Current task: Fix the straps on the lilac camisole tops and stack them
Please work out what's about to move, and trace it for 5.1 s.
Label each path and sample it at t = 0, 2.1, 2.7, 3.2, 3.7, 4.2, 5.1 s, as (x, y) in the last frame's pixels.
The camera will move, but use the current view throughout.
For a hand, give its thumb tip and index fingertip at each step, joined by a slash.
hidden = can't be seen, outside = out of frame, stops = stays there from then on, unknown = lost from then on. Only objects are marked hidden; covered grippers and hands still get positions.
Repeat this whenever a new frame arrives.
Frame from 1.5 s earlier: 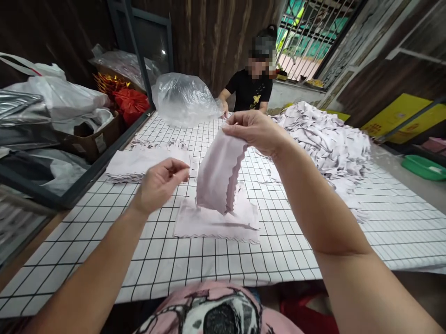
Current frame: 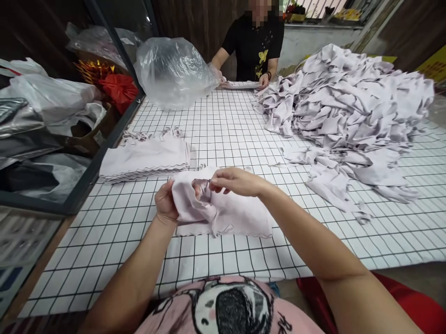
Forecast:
lilac camisole top with scalloped hem: (199, 204) (213, 208) (217, 152) (212, 150) (214, 157) (217, 215) (216, 218)
left hand: (173, 181)/(191, 187) (196, 172)/(206, 178) (188, 109)/(236, 110) (215, 136)/(225, 137) (186, 163)/(182, 172) (198, 243)/(196, 241) (184, 207)/(177, 202)
right hand: (211, 181)/(214, 190) (223, 200)/(220, 199) (214, 177)/(224, 148) (236, 151)/(235, 150) (282, 150)/(278, 147) (266, 227)/(265, 225) (245, 202)/(257, 204)

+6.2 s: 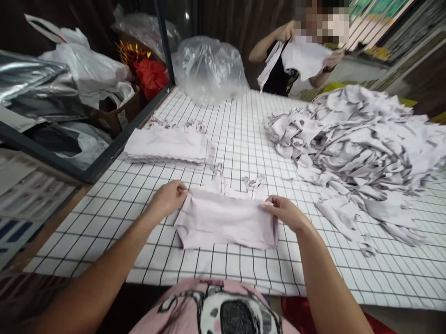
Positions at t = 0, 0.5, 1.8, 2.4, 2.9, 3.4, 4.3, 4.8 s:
lilac camisole top with scalloped hem: (226, 219) (233, 242) (267, 73) (234, 204) (238, 211) (231, 209) (232, 207) (236, 207)
left hand: (191, 195)/(186, 196) (254, 215)/(251, 212) unknown
right hand: (260, 205)/(267, 209) (248, 208)/(245, 194) (347, 89)/(343, 90) (282, 230)/(272, 228) (280, 241)/(274, 231) (263, 181)/(269, 182) (290, 150)/(284, 157) (276, 199)/(270, 191)

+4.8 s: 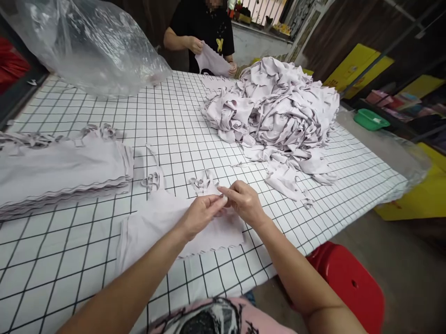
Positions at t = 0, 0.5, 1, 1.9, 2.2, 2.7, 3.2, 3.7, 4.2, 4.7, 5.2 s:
left hand: (226, 198)/(230, 207) (232, 231)/(231, 239) (224, 220)/(226, 221) (217, 208)/(216, 209) (216, 203)/(214, 203) (211, 198)/(211, 199) (209, 210)/(206, 210) stops
right hand: (228, 194)/(219, 189) (227, 185)/(220, 185) (216, 219)/(207, 209) (216, 207)/(218, 210) (215, 201)/(217, 204) (215, 196)/(214, 198) (213, 201)/(213, 203) (211, 207)/(210, 209) stops

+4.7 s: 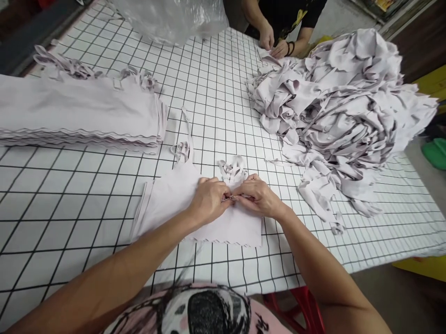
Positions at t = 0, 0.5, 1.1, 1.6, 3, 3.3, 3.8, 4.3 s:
lilac camisole top with scalloped hem: (202, 212) (201, 212) (202, 211) (201, 211) (204, 215) (196, 212) (193, 213) (206, 215)
left hand: (234, 200)/(227, 204) (235, 200)/(229, 203) (231, 199)/(228, 204) (238, 200)/(229, 203) (221, 197)/(223, 179) (156, 204)/(149, 197) (141, 213)/(141, 213) (182, 199)/(180, 177)
right hand: (236, 197)/(234, 200) (237, 197)/(234, 199) (240, 195)/(237, 202) (250, 175)/(241, 172) (235, 207)/(238, 185) (231, 208)/(237, 184) (229, 222)/(233, 198) (232, 204)/(233, 183)

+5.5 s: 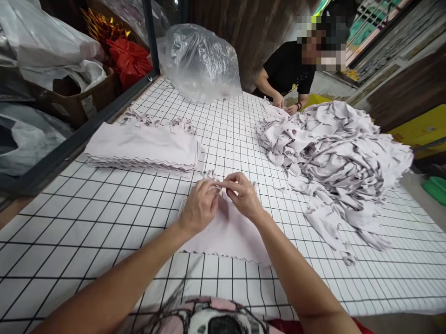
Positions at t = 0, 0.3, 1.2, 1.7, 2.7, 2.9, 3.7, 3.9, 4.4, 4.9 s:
left hand: (218, 197)/(222, 194) (225, 196)/(223, 206) (224, 198)/(225, 203) (218, 189)/(223, 188) (209, 211)/(207, 209) (211, 209)/(208, 210) (211, 205)/(208, 212) (212, 205)/(209, 212) (214, 212)/(211, 214) (215, 212)/(209, 217)
right hand: (228, 186)/(218, 186) (224, 188)/(215, 185) (231, 197)/(230, 201) (217, 192)/(219, 196) (217, 195)/(223, 199) (215, 197)/(223, 198) (214, 204)/(209, 198) (215, 204)/(214, 203) (219, 206)/(219, 208) (218, 209)/(216, 211)

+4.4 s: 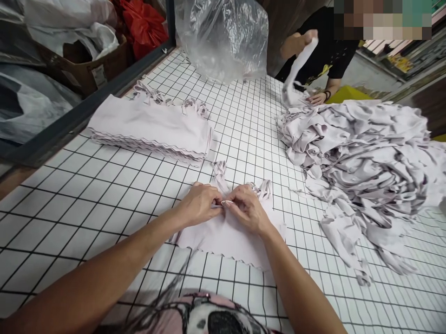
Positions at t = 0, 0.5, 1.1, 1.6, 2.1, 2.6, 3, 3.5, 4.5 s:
lilac camisole top with scalloped hem: (227, 234) (228, 236) (228, 238) (230, 237) (231, 233) (229, 232) (227, 228) (229, 228) (234, 226)
left hand: (221, 208)/(217, 209) (222, 209)/(215, 213) (225, 208)/(216, 214) (223, 210)/(216, 213) (227, 205)/(212, 209) (224, 207)/(213, 212) (213, 204)/(202, 206) (229, 206)/(230, 186) (196, 222)/(184, 219)
right hand: (228, 202)/(228, 205) (226, 206)/(224, 207) (229, 208)/(228, 210) (240, 188)/(237, 191) (219, 159)/(224, 166) (220, 151)/(232, 166) (221, 162)/(226, 165) (221, 160)/(225, 164) (273, 241)/(278, 247)

